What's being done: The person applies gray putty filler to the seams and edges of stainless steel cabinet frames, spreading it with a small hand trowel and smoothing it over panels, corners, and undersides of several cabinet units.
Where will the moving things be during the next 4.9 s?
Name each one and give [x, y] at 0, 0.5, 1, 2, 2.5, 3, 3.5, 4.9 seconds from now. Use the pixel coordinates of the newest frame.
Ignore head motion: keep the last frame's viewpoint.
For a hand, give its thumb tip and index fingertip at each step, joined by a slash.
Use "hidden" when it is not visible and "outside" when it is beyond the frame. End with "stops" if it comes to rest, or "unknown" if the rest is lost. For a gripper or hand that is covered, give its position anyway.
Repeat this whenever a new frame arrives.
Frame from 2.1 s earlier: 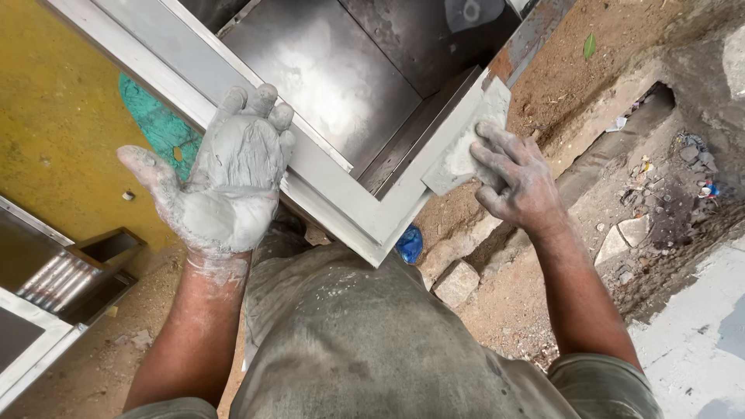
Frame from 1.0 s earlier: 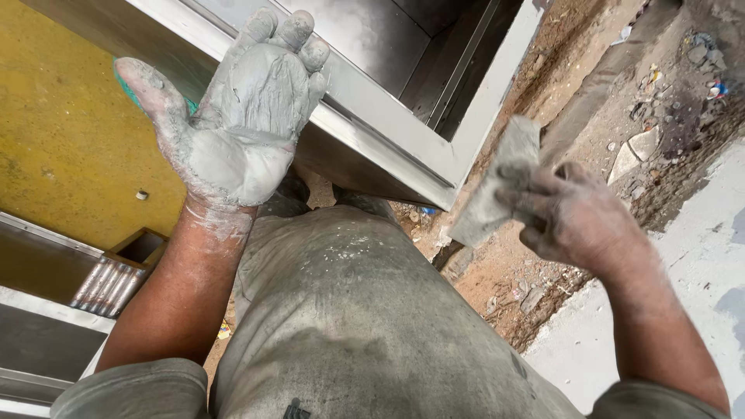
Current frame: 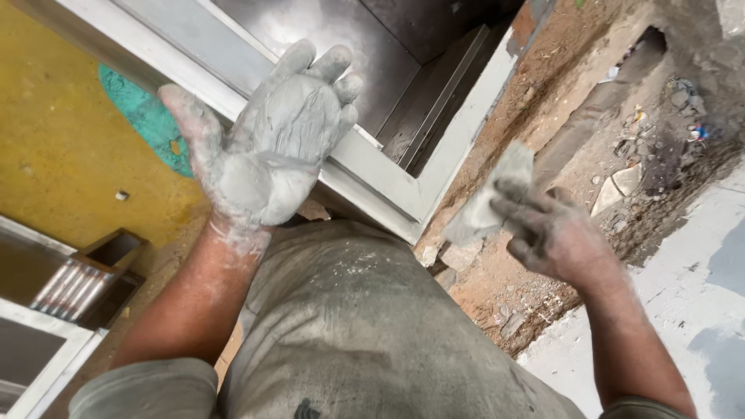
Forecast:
T-shaped metal putty trowel: [494, 198] [483, 101] [519, 66] outside [535, 152] [472, 309] [445, 249] [299, 264]
left hand: [159, 98]/[307, 50] [174, 106]/[317, 70] [156, 39]/[327, 11] [69, 36]/[277, 15] outside/[155, 19] outside outside/[126, 125] outside/[219, 201]
right hand: [513, 238]/[494, 204] [514, 154]/[486, 113] [556, 120]/[529, 77] [630, 15]/[636, 15] [525, 181]/[537, 185] [428, 346]/[431, 289] [461, 291]/[458, 247] [280, 311]/[316, 263]

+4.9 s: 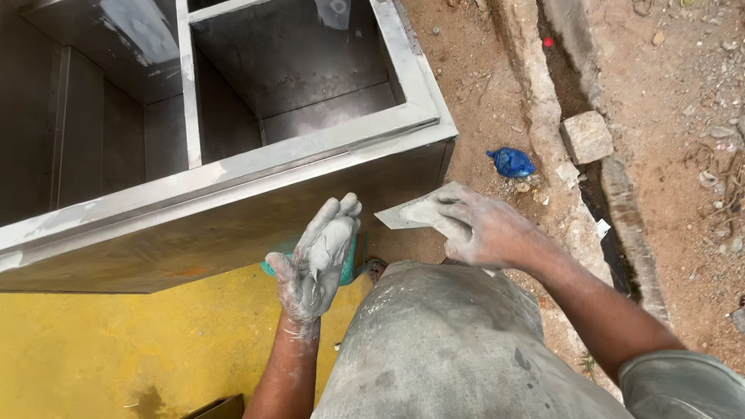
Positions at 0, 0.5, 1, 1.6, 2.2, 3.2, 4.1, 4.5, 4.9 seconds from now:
T-shaped metal putty trowel: [425, 212] [445, 224] [424, 161] [398, 253] [384, 275] [324, 266] [372, 226] [510, 222] [530, 194]
left hand: [269, 259]/[337, 199] [393, 164]/[402, 110] [448, 222]/[434, 214] [447, 281]/[424, 270] [434, 297]/[413, 287] [353, 311]/[345, 295] [359, 263]/[362, 247] [460, 231]/[475, 210] [489, 222]/[491, 190]
right hand: [448, 250]/[433, 201] [485, 229]/[430, 232] [472, 158]/[425, 142] [417, 103]/[398, 55] [417, 83]/[406, 33] [376, 170]/[339, 162] [508, 140]/[485, 108] [582, 211]/[645, 102] [616, 149]/[631, 31]

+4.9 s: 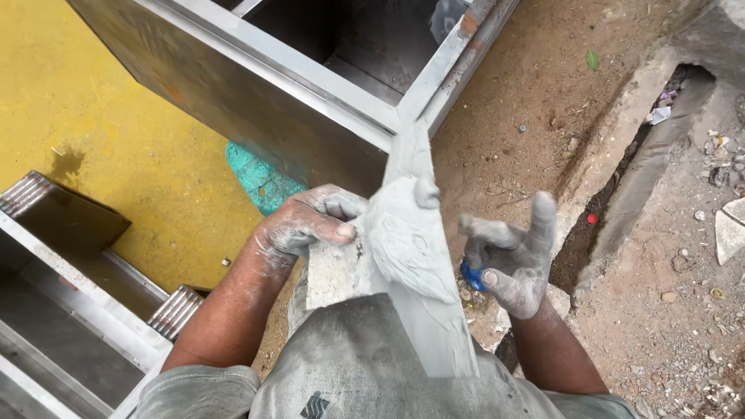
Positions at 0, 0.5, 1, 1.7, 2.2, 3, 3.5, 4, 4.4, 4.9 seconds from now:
T-shaped metal putty trowel: [393, 250] [294, 206] [289, 220] [313, 228] [270, 253] [326, 231] [553, 252] [541, 257] [525, 267] [426, 251]
left hand: [340, 234]/[378, 225] [253, 232]/[284, 200] [251, 250]/[273, 225] [284, 253]/[305, 235] [242, 285]/[266, 263] [283, 250]/[311, 238] [446, 226]/[452, 218] [518, 193]/[565, 197] [473, 206]/[509, 190] [296, 233]/[336, 249]
right hand: [477, 280]/[555, 203] [427, 186]/[454, 129] [366, 245]/[375, 198] [409, 144]/[423, 95] [418, 117]/[431, 64] [350, 286]/[336, 237] [543, 276]/[536, 231] [543, 288]/[546, 267] [506, 299]/[512, 272] [438, 257]/[420, 236]

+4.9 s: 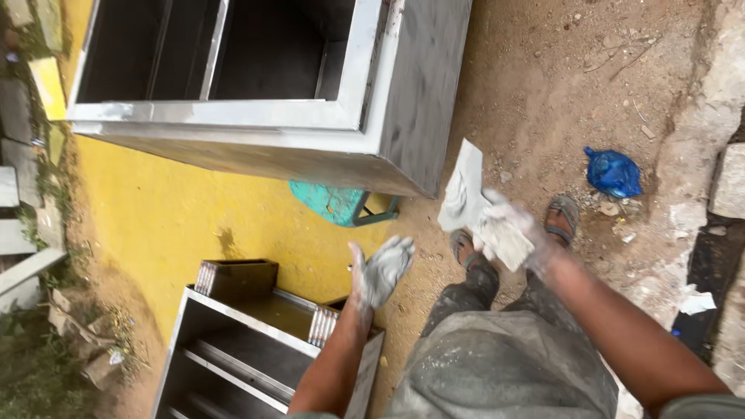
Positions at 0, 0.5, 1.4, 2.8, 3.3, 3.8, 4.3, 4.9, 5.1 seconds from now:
T-shaped metal putty trowel: [475, 207] [396, 182] [455, 140] [425, 151] [398, 117] [400, 93] [402, 134] [487, 206] [479, 249]
left hand: [347, 243]/[400, 235] [302, 268]/[344, 244] [346, 245]/[368, 242] [393, 247]/[413, 258] [418, 265]/[443, 276] [406, 242]/[431, 249] [413, 248]/[439, 259] [425, 157]/[510, 125] [328, 168]/[391, 112]
right hand: [488, 210]/[464, 192] [387, 203]/[402, 158] [459, 144]/[440, 127] [444, 185]/[426, 154] [421, 148]/[397, 124] [426, 126]/[402, 97] [424, 160]/[401, 133] [532, 233]/[504, 206] [511, 232]/[480, 249]

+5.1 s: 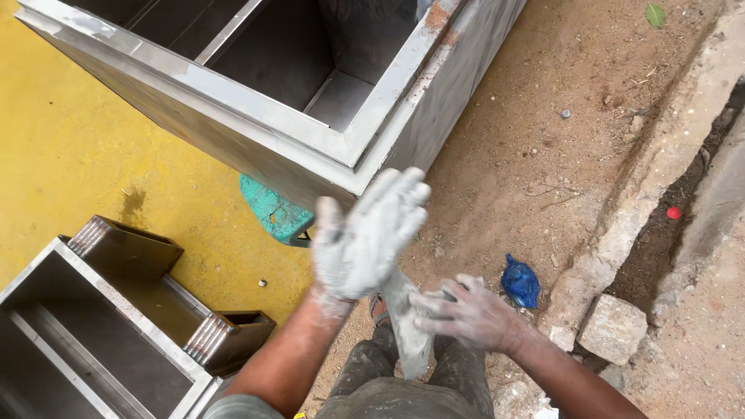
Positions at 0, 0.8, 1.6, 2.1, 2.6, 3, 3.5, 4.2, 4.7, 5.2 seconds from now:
T-shaped metal putty trowel: [410, 320] [362, 304] [397, 318] [385, 241] [410, 205] [378, 267] [413, 300] [441, 119] [388, 228] [439, 319]
left hand: [318, 201]/[394, 177] [287, 268]/[316, 244] [361, 277]/[363, 271] [313, 318]/[325, 324] [322, 317]/[328, 322] [309, 314]/[319, 325] [385, 271]/[436, 277] [305, 314]/[334, 316] [266, 265]/[302, 257] [425, 253]/[471, 231]
right hand: [441, 314]/[411, 321] [388, 329]/[381, 302] [412, 325]/[391, 314] [370, 246]/[391, 221] [404, 210]/[412, 194] [363, 266]/[384, 243] [434, 333]/[426, 302] [440, 127]/[437, 108] [389, 258]/[382, 232] [465, 336]/[430, 312]

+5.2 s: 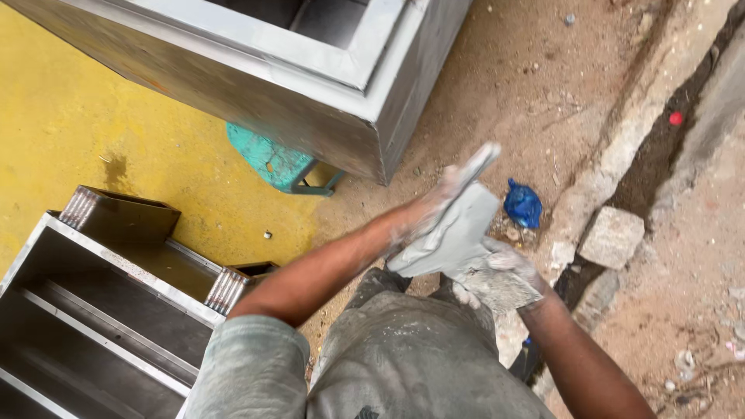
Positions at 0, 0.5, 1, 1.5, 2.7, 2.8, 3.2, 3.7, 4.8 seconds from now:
T-shaped metal putty trowel: [460, 242] [523, 200] [426, 151] [411, 137] [515, 215] [478, 234] [440, 162] [405, 169] [421, 132]
left hand: [444, 177]/[485, 152] [462, 152]/[554, 166] [290, 182]/[366, 164] [265, 247]/[301, 249] [465, 179]/[520, 190] [458, 175]/[504, 182] [337, 199]/[393, 194] [267, 244]/[303, 245] [326, 232]/[362, 248]
right hand: [488, 255]/[448, 237] [530, 246]/[535, 201] [423, 172]/[415, 146] [419, 165]/[415, 140] [508, 243]/[519, 223] [480, 264]/[487, 245] [430, 181]/[440, 144] [409, 188]/[405, 168] [419, 144]/[416, 121]

